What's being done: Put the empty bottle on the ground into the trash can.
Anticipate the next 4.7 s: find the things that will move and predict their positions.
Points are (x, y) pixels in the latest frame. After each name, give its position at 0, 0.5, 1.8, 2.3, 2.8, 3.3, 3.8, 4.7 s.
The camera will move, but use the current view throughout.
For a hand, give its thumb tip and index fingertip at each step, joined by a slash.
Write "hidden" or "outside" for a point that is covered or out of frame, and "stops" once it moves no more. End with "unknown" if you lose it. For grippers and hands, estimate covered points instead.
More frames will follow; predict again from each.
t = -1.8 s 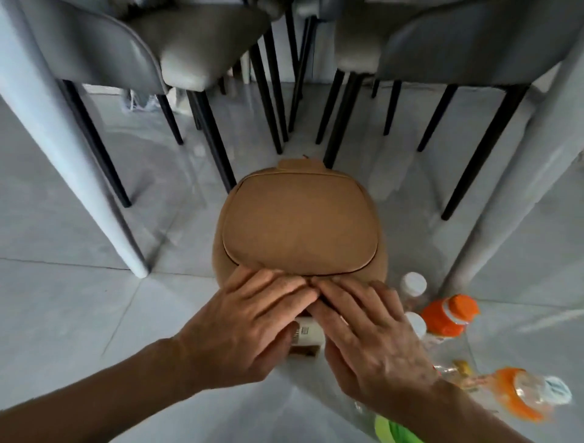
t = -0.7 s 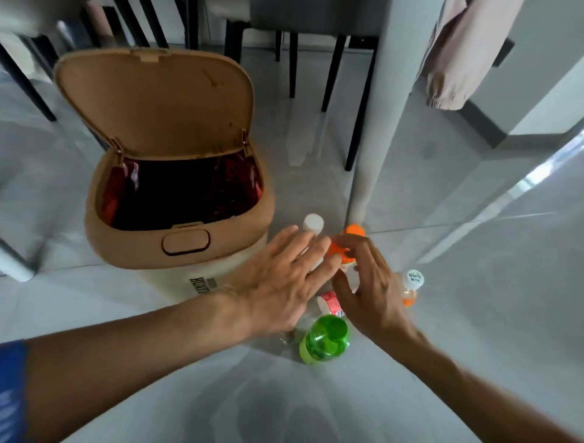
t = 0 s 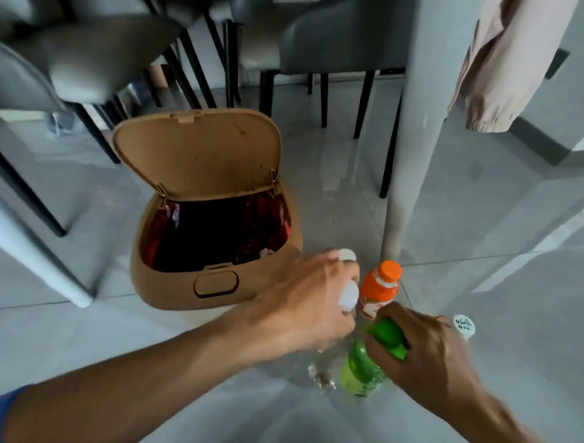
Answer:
green tea bottle with green cap: (370, 361) (335, 149) (251, 242) (249, 232) stops
clear white-capped bottle with green neck band: (334, 324) (190, 160) hidden (220, 236) stops
clear C100 bottle with cream and red label: (344, 259) (344, 259) (344, 259) (344, 259) (299, 219) (172, 104) (184, 245) (181, 250)
orange and white bottle with orange cap: (378, 290) (378, 290) (378, 290) (378, 290) (390, 282) (302, 127) (248, 240) (266, 242)
clear cola bottle with yellow cap: (336, 365) (336, 365) (336, 365) (336, 365) (336, 365) (336, 365) (336, 365) (366, 333)
left hand: (352, 308)/(355, 285) (209, 137)/(220, 90) (214, 234)/(218, 229) (390, 264)/(394, 249) (375, 272)/(379, 250) (222, 27)/outside (175, 216)/(184, 207) (365, 341)/(365, 313)
right hand: (366, 338)/(380, 332) (364, 39)/(377, 64) (252, 228)/(261, 214) (375, 275)/(370, 254) (383, 267)/(384, 240) (329, 17)/(378, 2) (238, 217)/(244, 209) (420, 318)/(427, 276)

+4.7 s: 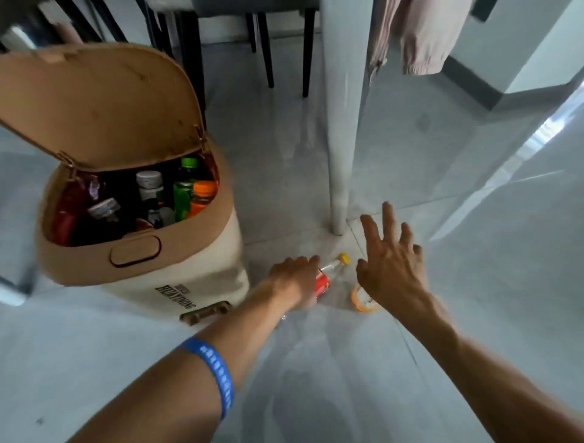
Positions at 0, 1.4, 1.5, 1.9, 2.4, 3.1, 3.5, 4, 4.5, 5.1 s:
clear cola bottle with yellow cap: (317, 284) (93, 3) (61, 68) (106, 192) (72, 180) (81, 220) (95, 223) (58, 224) (54, 222) (82, 220)
orange-labeled bottle with white cap: (366, 297) (146, 42) (77, 70) (97, 175) (109, 201) (67, 208) (5, 203) outside stops
left hand: (315, 291)/(315, 266) (137, 18)/outside (106, 92)/(64, 18) (112, 175)/(112, 148) (82, 136)/(74, 125) (88, 203)/(86, 174) (98, 142)/(127, 190) (52, 206)/(67, 183) (55, 202)/(69, 179) (103, 207)/(98, 177)
right hand: (363, 261)/(367, 221) outside outside/(163, 4) (131, 133)/(135, 106) (152, 195)/(151, 174) (155, 191)/(142, 182) (132, 170)/(135, 173) (110, 208)/(90, 199) (97, 216)/(94, 200) (131, 156)/(123, 143)

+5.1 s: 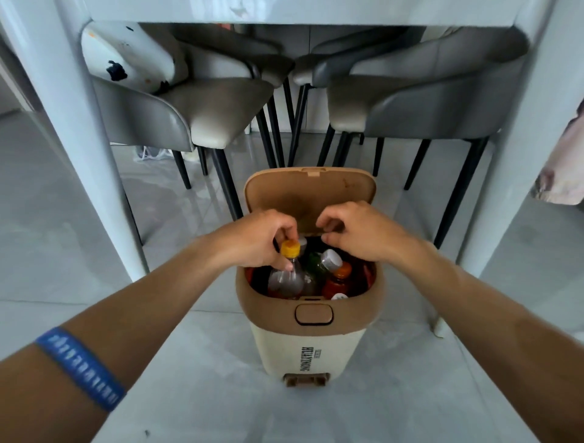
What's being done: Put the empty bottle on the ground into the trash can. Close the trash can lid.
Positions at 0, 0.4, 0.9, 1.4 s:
brown trash can lid: (309, 196) (309, 196) (306, 210) (309, 257)
clear cola bottle with yellow cap: (286, 279) (271, 282) (286, 292) hidden
left hand: (296, 271)/(299, 248) (265, 284)/(278, 268) (248, 222)/(251, 215) (283, 301)/(282, 290)
right hand: (321, 236)/(314, 225) (335, 213)/(328, 210) (344, 198)/(343, 177) (343, 299)/(340, 298)

